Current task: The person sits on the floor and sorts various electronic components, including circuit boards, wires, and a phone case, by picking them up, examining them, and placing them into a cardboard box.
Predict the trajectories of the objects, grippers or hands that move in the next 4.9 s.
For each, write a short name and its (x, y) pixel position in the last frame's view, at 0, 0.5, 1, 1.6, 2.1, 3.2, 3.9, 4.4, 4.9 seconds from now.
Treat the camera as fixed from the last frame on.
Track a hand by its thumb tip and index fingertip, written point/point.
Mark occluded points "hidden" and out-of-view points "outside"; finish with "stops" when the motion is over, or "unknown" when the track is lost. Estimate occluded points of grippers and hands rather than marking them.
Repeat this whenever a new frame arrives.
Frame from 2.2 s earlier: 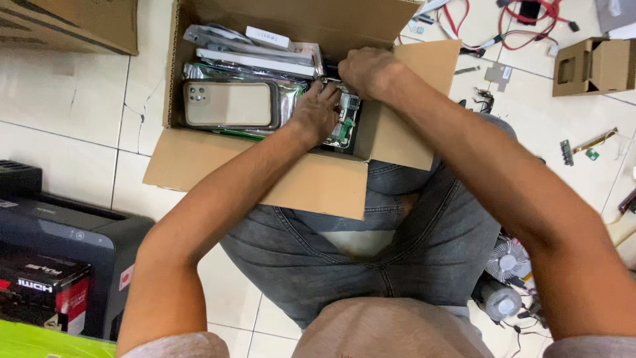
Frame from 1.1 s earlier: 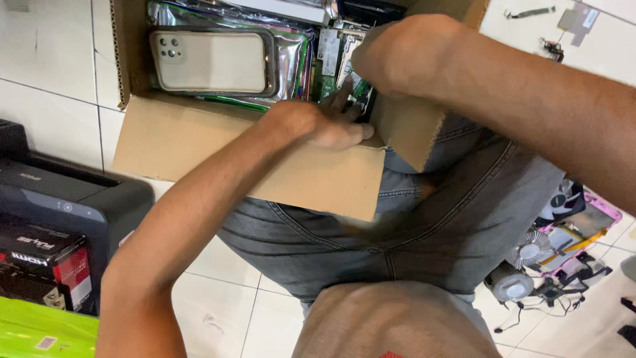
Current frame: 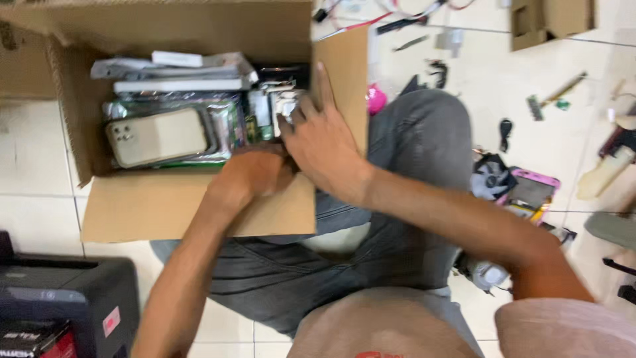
copper heatsink with gray fins: hidden outside outside outside outside outside outside (288, 38) (159, 91)
left hand: (291, 166)/(283, 169) (527, 122)/(524, 98) (546, 48)/(533, 0) (550, 27)/outside outside outside outside/(437, 84) (194, 90)/(209, 102) (123, 144)/(115, 130)
right hand: (292, 144)/(280, 117) (493, 119)/(505, 94) (564, 47)/(614, 17) (563, 17)/outside outside outside outside outside (178, 119)/(200, 119)

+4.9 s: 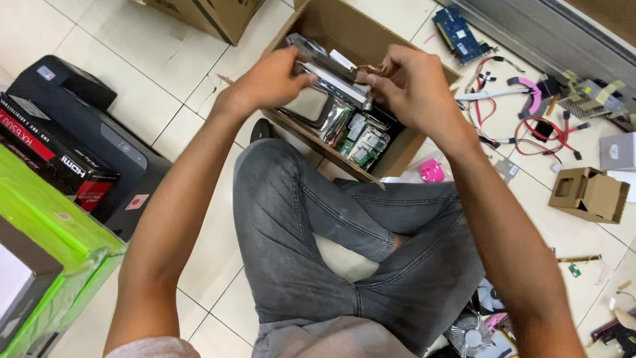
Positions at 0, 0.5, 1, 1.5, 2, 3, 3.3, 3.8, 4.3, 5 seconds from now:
copper heatsink with gray fins: (343, 68) (323, 68) (357, 98) (380, 132) (373, 140) hidden hidden hidden hidden hidden
left hand: (314, 76)/(309, 69) (303, 132)/(271, 42) (322, 145)/(314, 119) (357, 156)/(339, 155) (352, 158)/(347, 161) (428, 153)/(427, 146) (573, 277)/(565, 275) (535, 347)/(567, 306) (577, 264)/(588, 232) (505, 159)/(512, 140)
right hand: (367, 78)/(387, 82) (343, 80)/(343, 85) (368, 82)/(381, 78) (378, 114)/(390, 125) (380, 135)/(379, 125) (468, 132)/(465, 124) (607, 267)/(599, 253) (578, 353)/(592, 350) (600, 265)/(616, 263) (555, 159)/(562, 141)

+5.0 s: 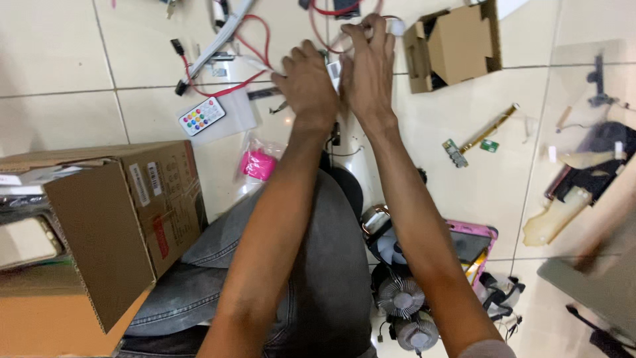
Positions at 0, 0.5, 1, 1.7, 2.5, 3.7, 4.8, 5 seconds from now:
thin wire with small green board: hidden hidden (334, 17) (437, 21) (415, 152) (339, 157) (328, 166) (327, 165)
left hand: (320, 82)/(308, 53) (296, 66)/outside (306, 42)/(286, 12) (218, 78)/(210, 41) (276, 216)/(307, 199) (255, 289)/(290, 270) (258, 283)/(298, 279) (261, 275)/(299, 271)
right hand: (356, 58)/(344, 27) (312, 85)/(318, 58) (318, 34)/(316, 17) (435, 29)/(429, 10) (418, 243)/(402, 202) (323, 282)/(356, 247) (288, 313)/(318, 307) (290, 316)/(321, 312)

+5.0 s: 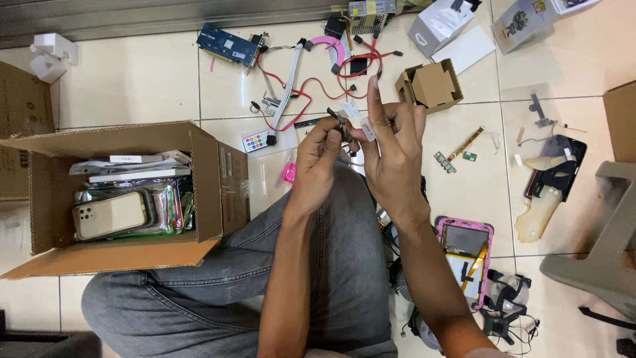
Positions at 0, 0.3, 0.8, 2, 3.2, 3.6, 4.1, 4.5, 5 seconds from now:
thin wire with small green board: (356, 124) (366, 122) (364, 122) (406, 113) (392, 129) stops
white sleeved cable with black plugs: (289, 87) (289, 87) (289, 87) (289, 87) (338, 92) (360, 80) (330, 50) (299, 55) (297, 146)
left hand: (334, 129)/(352, 131) (342, 130)/(357, 125) (346, 132)/(353, 122) (382, 124)/(390, 109) (308, 101)/(314, 86) (306, 102)/(300, 98) (289, 88)/(291, 105) (285, 105)/(273, 110) (211, 100)/(230, 122)
right hand: (353, 125)/(371, 80) (389, 117)/(368, 90) (365, 130)/(366, 120) (416, 113)/(395, 101) (309, 63)/(312, 54) (364, 86)/(386, 67) (342, 66)/(345, 88) (297, 98)/(286, 106) (296, 176)/(297, 183)

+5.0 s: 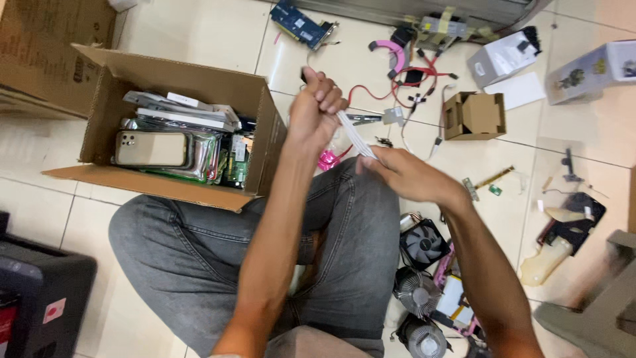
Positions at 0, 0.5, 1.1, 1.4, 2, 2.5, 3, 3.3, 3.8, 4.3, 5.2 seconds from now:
white sleeved cable with black plugs: (354, 134) (322, 70) (245, 64) stops
pink sleeved cable with black plugs: (395, 50) (395, 50) (395, 50) (395, 50) (395, 50) (367, 67) (397, 84) (438, 125) (492, 181) (480, 201) (534, 171)
left hand: (303, 66)/(315, 91) (314, 59)/(316, 64) (302, 57)/(288, 62) (306, 76)/(294, 81) (322, 77)/(309, 69) (386, 85)/(378, 72) (410, 86)/(393, 61) (445, 116)/(457, 110) (510, 181)/(522, 177) (514, 204)/(512, 205) (507, 178)/(499, 175)
right hand: (363, 158)/(357, 166) (341, 78)/(342, 86) (315, 54)/(311, 48) (290, 47)/(284, 39) (346, 62)/(341, 54) (378, 75)/(381, 74) (414, 84)/(412, 82) (462, 127)/(458, 120) (513, 185)/(515, 183) (507, 208)/(505, 208) (564, 178)/(566, 171)

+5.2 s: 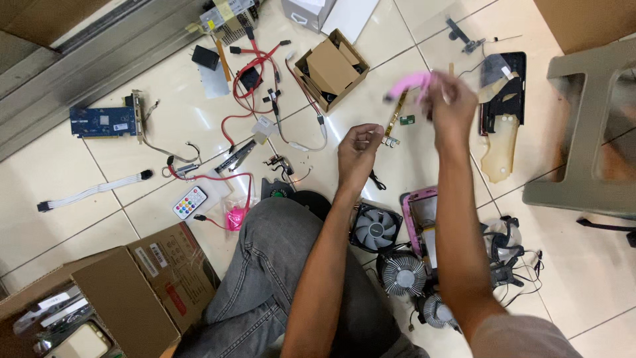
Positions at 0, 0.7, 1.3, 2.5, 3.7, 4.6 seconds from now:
pink sleeved cable with black plugs: (414, 81) (408, 40) stops
black USB charger: (206, 58) (206, 58) (206, 58) (182, 249) outside outside
left hand: (379, 129)/(375, 127) (281, 122)/(278, 109) (228, 174)/(223, 158) outside outside outside
right hand: (434, 83)/(432, 73) (300, 117)/(306, 99) (223, 120)/(205, 113) (119, 274)/(118, 281) outside outside

